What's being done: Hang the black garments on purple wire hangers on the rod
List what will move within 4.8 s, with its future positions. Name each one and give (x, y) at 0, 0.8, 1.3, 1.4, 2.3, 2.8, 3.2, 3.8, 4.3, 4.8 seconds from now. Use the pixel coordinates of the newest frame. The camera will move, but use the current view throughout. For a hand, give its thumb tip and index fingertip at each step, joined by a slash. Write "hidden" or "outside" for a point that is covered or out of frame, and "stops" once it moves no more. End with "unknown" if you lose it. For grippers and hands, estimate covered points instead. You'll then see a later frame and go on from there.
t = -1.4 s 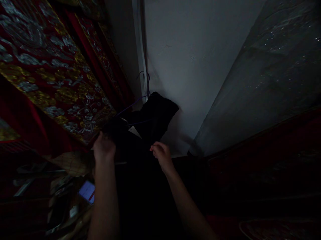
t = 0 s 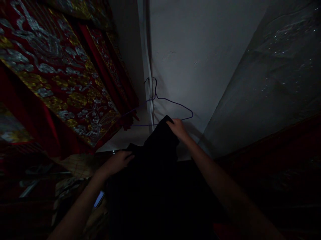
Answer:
black short-sleeved dress: (150, 177) (160, 170) (165, 167) (167, 166) (172, 170) (148, 175) (146, 157) (161, 162) (163, 165) (159, 165)
purple wire hanger: (155, 110) (157, 105) (154, 103) (153, 103) (139, 114) (130, 135) (136, 113) (152, 107) stops
left hand: (135, 157)/(131, 156) (136, 116)/(139, 112) (133, 108)/(132, 108) (139, 107)/(138, 102) (144, 109)/(150, 110) (135, 137)/(127, 146) (127, 99)/(124, 93) (152, 141)/(151, 128) (154, 156)/(157, 156) (157, 166)/(154, 162)
right hand: (167, 120)/(170, 125) (184, 117)/(182, 112) unknown

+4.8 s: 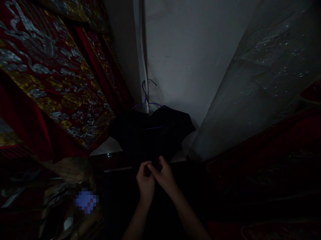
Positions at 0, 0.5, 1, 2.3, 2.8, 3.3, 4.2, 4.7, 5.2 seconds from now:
black short-sleeved dress: (155, 167) (155, 169) (153, 169) (146, 163) (150, 185) (157, 180) (154, 170) (162, 161) (159, 161)
purple wire hanger: (147, 109) (147, 109) (147, 109) (147, 109) (147, 109) (147, 109) (155, 111) (148, 107) (147, 104)
left hand: (153, 168)/(151, 163) (155, 168)/(153, 168) (157, 168)/(154, 169) (106, 139)/(105, 141) (141, 149)/(141, 149) (149, 166)/(152, 165) (129, 121)/(131, 117) (120, 114)/(124, 113) (123, 117)/(123, 123)
right hand: (150, 165)/(156, 165) (155, 166)/(156, 171) (156, 152)/(158, 159) (153, 152)/(152, 159) (146, 159)/(147, 150) (156, 133)/(151, 128) (173, 127)/(170, 121) unknown

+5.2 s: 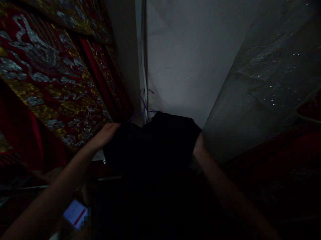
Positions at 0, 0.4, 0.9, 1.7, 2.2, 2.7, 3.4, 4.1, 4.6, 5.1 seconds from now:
black short-sleeved dress: (155, 173) (158, 168) (132, 192) (150, 166) (151, 162) (147, 172) (149, 191) (149, 178) (151, 179) (153, 177)
purple wire hanger: (145, 113) (131, 112) (111, 138) (150, 108) (149, 114) stops
left hand: (121, 124)/(121, 131) (124, 117)/(125, 117) (140, 119)/(142, 116) (125, 157)/(122, 154) (137, 164)/(132, 162) (142, 167)/(141, 164) (136, 179)/(123, 171) (144, 171)/(143, 164) (149, 168)/(150, 167) (153, 163)/(154, 163)
right hand: (191, 120)/(183, 121) (202, 116)/(180, 119) (156, 157)/(156, 131) (173, 128)/(177, 112) (169, 145)/(173, 138) (148, 176)/(148, 182) (156, 189)/(156, 194) (148, 148)/(148, 155) (150, 164)/(149, 170) (152, 125)/(151, 131)

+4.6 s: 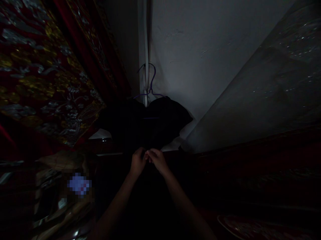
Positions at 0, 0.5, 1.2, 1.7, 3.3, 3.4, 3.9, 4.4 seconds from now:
black short-sleeved dress: (148, 163) (150, 165) (139, 161) (143, 187) (147, 182) (148, 181) (157, 170) (152, 171)
purple wire hanger: (150, 100) (150, 100) (150, 100) (150, 100) (156, 109) (158, 108) (151, 102) (148, 100)
right hand: (147, 150)/(146, 155) (152, 113)/(151, 119) (147, 137)/(147, 142) (145, 151)/(146, 144) (164, 126)/(167, 133) (169, 126)/(169, 129) (197, 108)/(192, 109) unknown

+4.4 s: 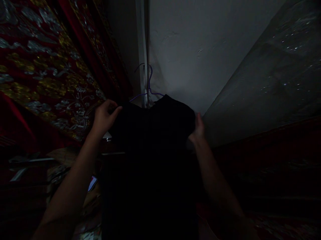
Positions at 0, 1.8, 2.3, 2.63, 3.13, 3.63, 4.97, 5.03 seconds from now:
black short-sleeved dress: (153, 163) (144, 161) (143, 162) (144, 161) (147, 153) (155, 159) (148, 160) (149, 160)
purple wire hanger: (148, 97) (130, 99) (133, 95) (136, 96) (133, 92) (144, 98) (142, 94) (142, 94)

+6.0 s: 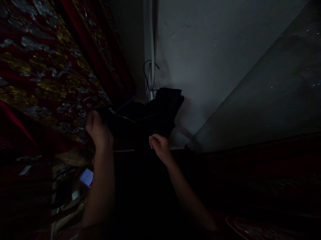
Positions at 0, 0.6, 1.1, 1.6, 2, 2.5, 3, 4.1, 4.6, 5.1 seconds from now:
black short-sleeved dress: (145, 160) (148, 185) (158, 179) (149, 171) (151, 169) (165, 161) (163, 157) (153, 160) (154, 161) (145, 162)
purple wire hanger: (145, 100) (145, 100) (145, 100) (145, 100) (154, 99) (152, 97) (147, 94) (172, 98) (154, 95) (152, 95)
left hand: (97, 111)/(100, 114) (140, 142)/(141, 142) (147, 159)/(149, 157) (118, 129)/(119, 131) (124, 111)/(128, 106) (124, 104)/(127, 99) (126, 102)/(127, 102) (130, 125)/(138, 126) (129, 146)/(129, 146) (137, 153)/(133, 148)
right hand: (149, 138)/(150, 144) (149, 153)/(150, 144) (160, 123)/(155, 116) (166, 115)/(172, 122) (177, 114)/(178, 103) unknown

